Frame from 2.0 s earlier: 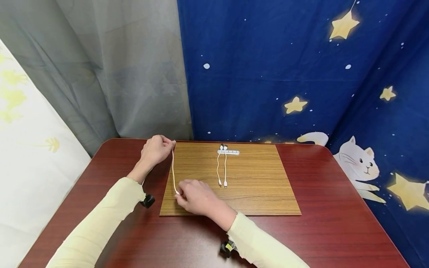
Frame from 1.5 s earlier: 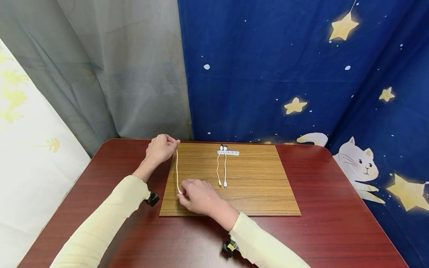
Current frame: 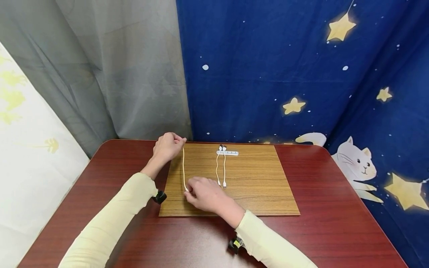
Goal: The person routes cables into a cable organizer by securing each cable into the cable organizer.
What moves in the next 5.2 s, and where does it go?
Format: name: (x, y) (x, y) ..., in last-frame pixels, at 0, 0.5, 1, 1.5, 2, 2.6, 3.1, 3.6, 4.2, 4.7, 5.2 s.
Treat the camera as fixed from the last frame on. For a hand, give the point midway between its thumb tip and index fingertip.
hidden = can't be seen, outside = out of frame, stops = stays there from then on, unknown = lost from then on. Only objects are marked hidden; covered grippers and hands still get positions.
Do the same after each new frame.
short white USB cable: (184, 165) (185, 166) (187, 166) (191, 165) (195, 164) (198, 163) (198, 163) (201, 163) (203, 163) (204, 164) (207, 164)
left hand: (180, 141) (181, 141) (184, 142) (190, 142) (195, 141) (197, 140) (199, 141) (202, 140) (203, 139) (206, 141) (209, 141)
right hand: (185, 194) (185, 194) (188, 195) (191, 195) (193, 194) (194, 192) (195, 192) (197, 192) (200, 191) (201, 192) (205, 192)

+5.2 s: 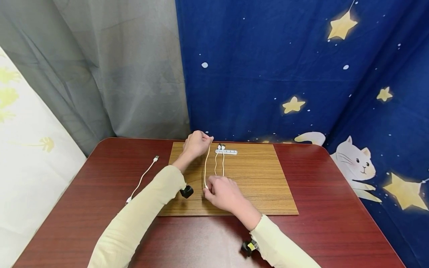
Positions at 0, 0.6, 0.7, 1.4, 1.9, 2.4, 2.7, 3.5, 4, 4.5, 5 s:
short white USB cable: (206, 163) (211, 162) (212, 162) (218, 162) (221, 163) (222, 163) (222, 164) (224, 164) stops
left hand: (208, 140) (212, 139) (213, 138) (219, 138) (223, 139) (223, 140) (223, 140) (224, 140) (224, 143) stops
right hand: (204, 191) (208, 191) (209, 190) (214, 188) (219, 188) (219, 188) (219, 187) (224, 186) stops

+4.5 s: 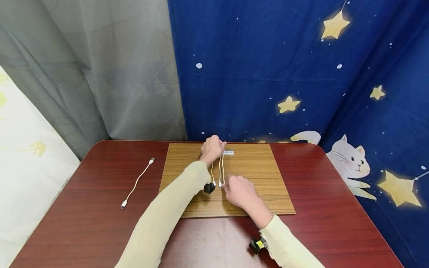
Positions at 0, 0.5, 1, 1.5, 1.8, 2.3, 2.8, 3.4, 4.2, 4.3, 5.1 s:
left hand: (220, 144) (221, 145) (220, 146) (221, 146) (221, 146) (221, 147) (221, 147) (219, 143) (207, 145) (205, 145) (190, 150)
right hand: (222, 187) (222, 186) (222, 186) (222, 186) (223, 186) (222, 186) (222, 186) (220, 184) (215, 182) (213, 182) (201, 185)

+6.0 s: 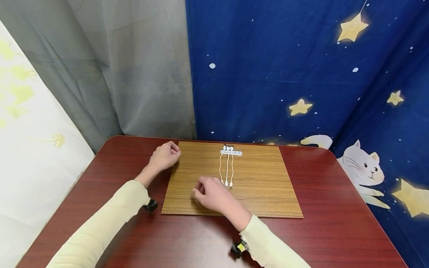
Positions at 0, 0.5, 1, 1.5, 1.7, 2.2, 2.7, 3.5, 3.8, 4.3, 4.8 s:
left hand: (175, 152) (159, 154) (152, 156) (147, 158) (145, 157) (146, 156) (150, 154) stops
right hand: (191, 192) (179, 197) (169, 200) (154, 206) (149, 206) (138, 204) (132, 203) (131, 201) (134, 201) stops

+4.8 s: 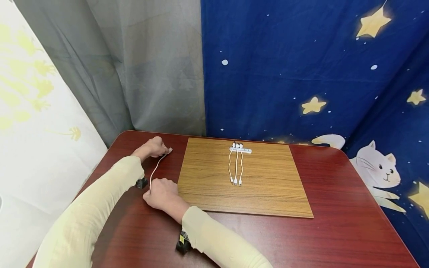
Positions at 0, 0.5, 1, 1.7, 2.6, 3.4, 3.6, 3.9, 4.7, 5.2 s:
short white USB cable: (156, 168) (155, 168) (156, 168) (160, 169) (175, 165) (192, 161) (195, 161) (201, 161) (205, 162) (210, 161)
left hand: (162, 152) (159, 151) (158, 151) (161, 153) (174, 145) (190, 140) (194, 140) (199, 140) (202, 141) (206, 139)
right hand: (148, 196) (147, 197) (149, 198) (158, 198) (176, 195) (196, 191) (200, 191) (204, 190) (212, 190) (214, 189)

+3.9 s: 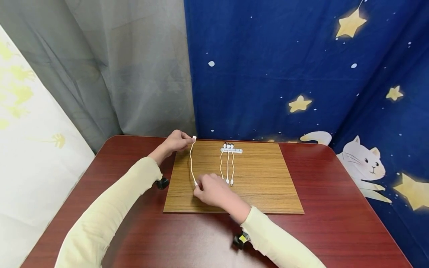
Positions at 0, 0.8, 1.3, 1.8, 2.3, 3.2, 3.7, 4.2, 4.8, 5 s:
short white USB cable: (192, 162) (196, 164) (201, 162) (204, 162) (207, 161) (213, 161) (217, 160) (219, 161) stops
left hand: (189, 142) (193, 143) (197, 141) (201, 141) (204, 141) (209, 142) (213, 140) (216, 141) (219, 140) (219, 140)
right hand: (196, 191) (203, 191) (206, 190) (210, 189) (214, 188) (219, 189) (220, 189) (222, 189) stops

